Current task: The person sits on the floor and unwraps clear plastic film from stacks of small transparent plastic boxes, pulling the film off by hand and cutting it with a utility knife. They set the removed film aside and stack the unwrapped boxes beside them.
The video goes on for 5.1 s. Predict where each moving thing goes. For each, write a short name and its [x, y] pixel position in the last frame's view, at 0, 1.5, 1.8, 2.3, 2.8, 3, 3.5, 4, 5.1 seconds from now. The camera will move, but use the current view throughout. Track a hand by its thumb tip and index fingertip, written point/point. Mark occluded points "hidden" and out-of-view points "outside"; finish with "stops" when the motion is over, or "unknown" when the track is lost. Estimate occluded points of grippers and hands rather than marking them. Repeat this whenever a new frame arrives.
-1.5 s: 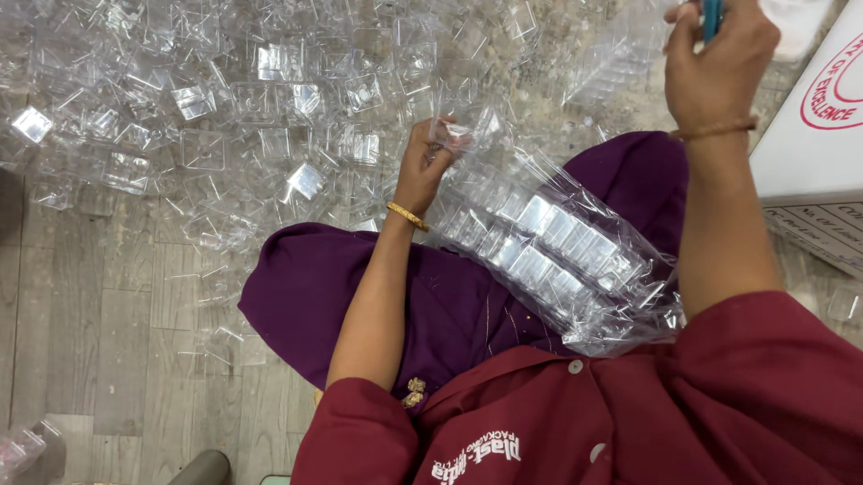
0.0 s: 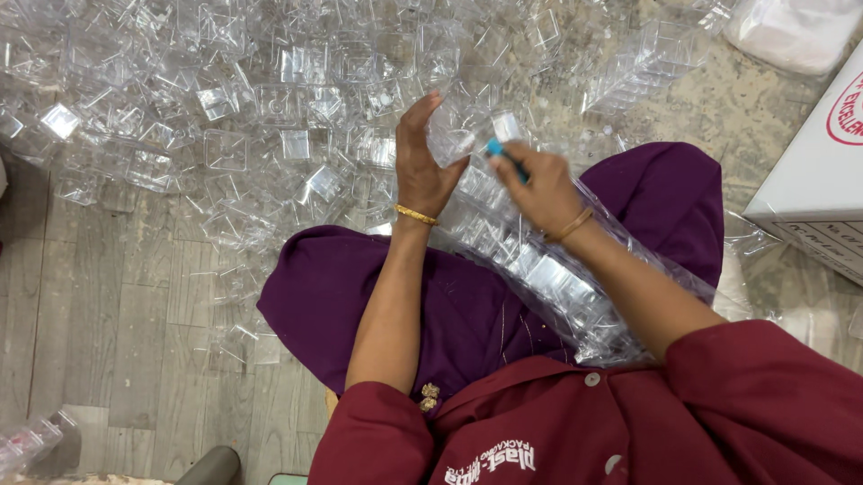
blue utility knife: [507, 159] [544, 143] [797, 45] [815, 23] outside [546, 53] [531, 130] [535, 134] [465, 182]
small bunch of clear boxes: [456, 128] [491, 142] hidden hidden hidden hidden hidden hidden hidden
small bunch of clear boxes: hidden hidden hidden hidden [475, 29] [493, 54] [461, 112] [467, 115] [443, 131]
left hand: [470, 152]/[436, 98] [482, 176]/[441, 90] [420, 126]/[393, 82] [416, 132]/[411, 99] [427, 140]/[425, 108] [424, 125]/[425, 101] [435, 123]/[428, 90] [455, 137]/[435, 90] [406, 121]/[429, 94]
right hand: [487, 168]/[491, 160] [512, 174]/[525, 109] [718, 71]/[763, 29] [716, 23]/[740, 8] [481, 8]/[486, 2] [504, 62]/[509, 54] [498, 130]/[494, 115] [502, 134]/[496, 122] [463, 184]/[447, 155]

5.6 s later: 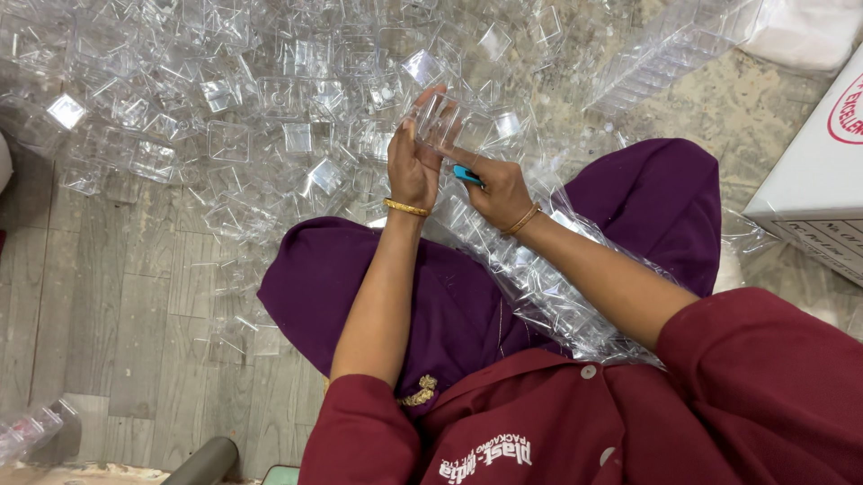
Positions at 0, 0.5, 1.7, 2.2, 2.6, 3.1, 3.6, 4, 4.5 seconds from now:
blue utility knife: [468, 176] [498, 133] [545, 141] [551, 159] [575, 157] [503, 162] [482, 183] [478, 192] [516, 162]
small bunch of clear boxes: [438, 121] [453, 94] hidden hidden hidden hidden hidden hidden hidden
left hand: [406, 116]/[430, 89] [415, 110]/[419, 72] unknown
right hand: [463, 176]/[444, 144] [474, 137]/[462, 116] [532, 116]/[525, 100] [536, 136]/[531, 124] [554, 137]/[549, 130] [483, 153]/[474, 134] [461, 174]/[455, 144] [464, 187]/[452, 150] [503, 140]/[488, 120]

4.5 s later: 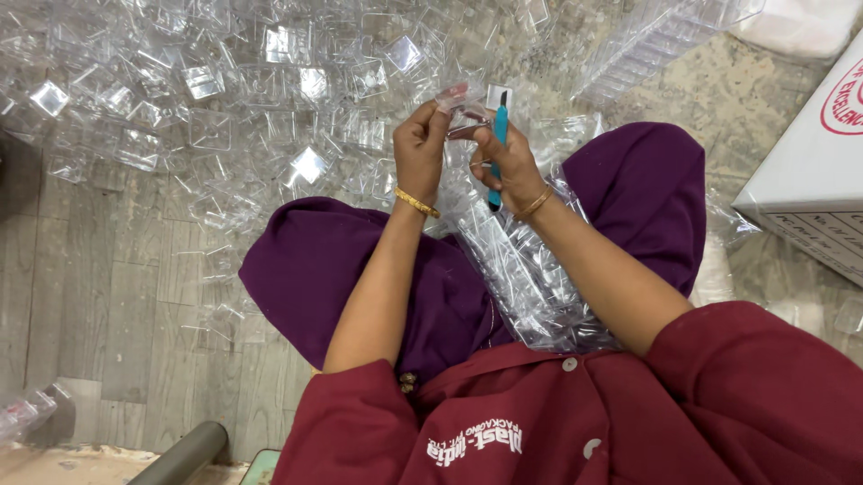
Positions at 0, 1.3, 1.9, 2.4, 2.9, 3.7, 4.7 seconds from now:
blue utility knife: [499, 151] [495, 147] [494, 148] [492, 149] [481, 116] [475, 131] [480, 129]
small clear plastic box: [465, 115] [457, 117] [460, 119] [455, 121] [433, 108] [406, 114] [407, 126]
left hand: [445, 110]/[459, 102] [422, 105]/[438, 97] [424, 107]/[439, 96] [431, 107]/[426, 75] [403, 95]/[415, 98] [382, 96]/[401, 90] [377, 93]/[399, 101]
right hand: [484, 128]/[472, 108] [475, 137]/[465, 116] [485, 127]/[462, 122] [468, 134]/[459, 115] [458, 124]/[463, 88] [462, 146]/[458, 152] [469, 133]/[470, 136]

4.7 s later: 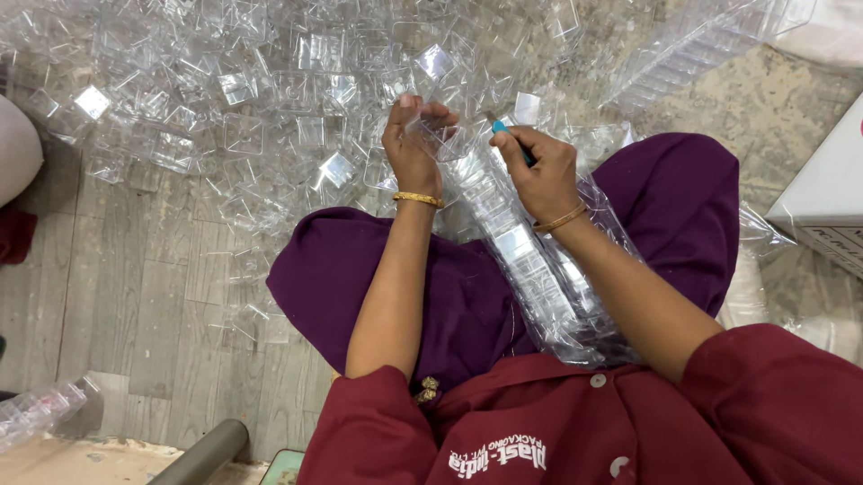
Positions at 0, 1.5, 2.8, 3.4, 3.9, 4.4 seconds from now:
blue utility knife: [507, 136] [484, 178] hidden [777, 117] hidden hidden
clear plastic bag of stacked boxes: [537, 253] [537, 253] [537, 253] [549, 237] [557, 234] [576, 244]
long stack of clear boxes: [688, 48] [688, 48] [688, 48] [733, 40] outside [724, 311]
left hand: [404, 99]/[425, 107] [385, 112]/[402, 112] [447, 112]/[475, 113] [639, 335]/[644, 315] [663, 259]/[670, 248] [661, 206]/[669, 207]
right hand: [494, 140]/[495, 142] [469, 185]/[470, 184] [697, 126]/[734, 82] [631, 100]/[646, 60] [786, 342]/[814, 311] [706, 390]/[760, 357]

